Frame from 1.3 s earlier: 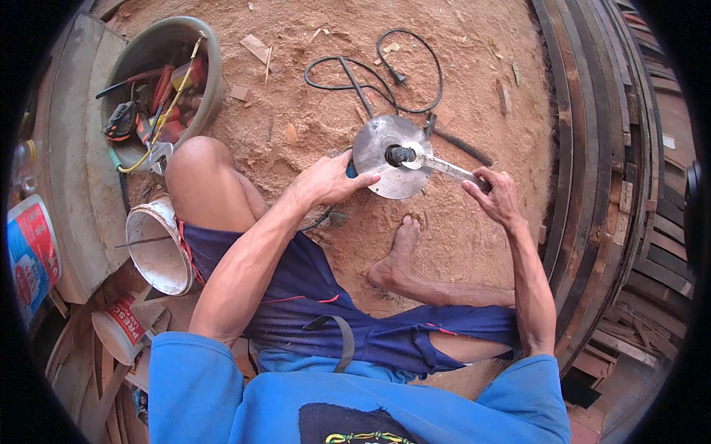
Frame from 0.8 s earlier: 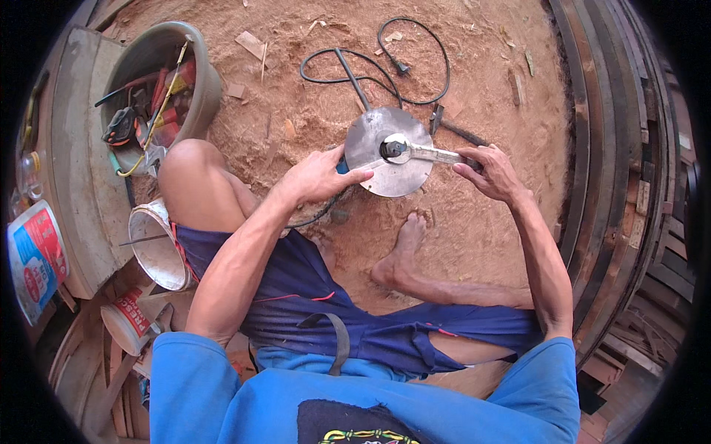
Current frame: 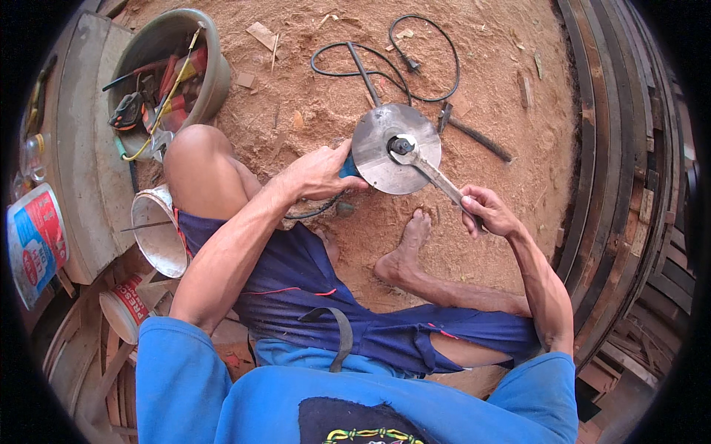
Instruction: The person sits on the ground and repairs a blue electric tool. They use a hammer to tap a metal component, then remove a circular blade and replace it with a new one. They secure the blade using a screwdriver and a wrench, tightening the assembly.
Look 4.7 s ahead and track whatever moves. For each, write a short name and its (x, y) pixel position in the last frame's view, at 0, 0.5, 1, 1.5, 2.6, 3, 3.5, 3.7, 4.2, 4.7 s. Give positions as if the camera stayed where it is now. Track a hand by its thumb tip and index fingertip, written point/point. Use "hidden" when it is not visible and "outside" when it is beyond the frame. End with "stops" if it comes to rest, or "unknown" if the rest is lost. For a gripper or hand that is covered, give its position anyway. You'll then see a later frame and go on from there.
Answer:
blue electric router with round metal base: (393, 150) (395, 152) (396, 151) (395, 152) (390, 152) (377, 144) (390, 130) (397, 132) (398, 135) (394, 140)
silver wrench: (435, 176) (435, 179) (431, 184) (429, 181) (417, 189) (402, 178) (431, 148) (432, 151) (430, 159) (426, 162)
left hand: (367, 186)/(355, 140) (364, 189)/(355, 140) (355, 195)/(350, 146) (357, 193)/(350, 155) (368, 163)/(353, 143) (347, 137)/(325, 155) (353, 129)/(360, 163) (359, 132)/(375, 163) (359, 136)/(374, 166) (350, 95)/(356, 109)
right hand: (464, 198)/(458, 204) (461, 203)/(454, 202) (452, 208)/(446, 226) (452, 204)/(450, 225) (435, 220)/(425, 237) (420, 214)/(409, 229) (448, 176)/(432, 179) (440, 178)/(426, 176) (444, 177)/(433, 192) (437, 180)/(429, 201)

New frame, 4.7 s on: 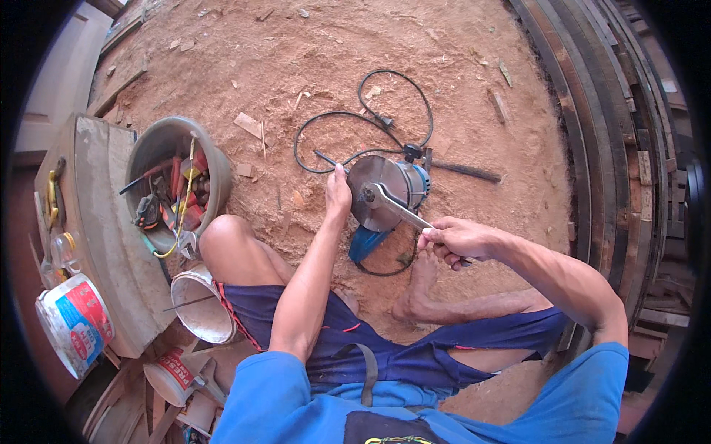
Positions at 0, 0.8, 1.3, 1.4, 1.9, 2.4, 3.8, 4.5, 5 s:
silver wrench: (411, 216) (380, 233) (379, 237) (378, 239) (385, 246) (378, 240) (367, 247) (360, 250) (353, 245)
left hand: (338, 164)/(348, 173) (331, 164)/(342, 173) (335, 163)/(345, 178) (335, 163)/(345, 179) (398, 179)/(380, 166) (402, 185)/(388, 185) (403, 178)/(387, 182) (392, 176)/(383, 175) (391, 173)/(383, 172)
right hand: (423, 231)/(422, 249) (394, 259)/(393, 270) (394, 265)/(395, 275) (390, 269)/(391, 278) (388, 265)/(391, 275) (387, 265)/(393, 284) (365, 273)/(370, 291) (355, 270)/(363, 290) (348, 265)/(351, 281)

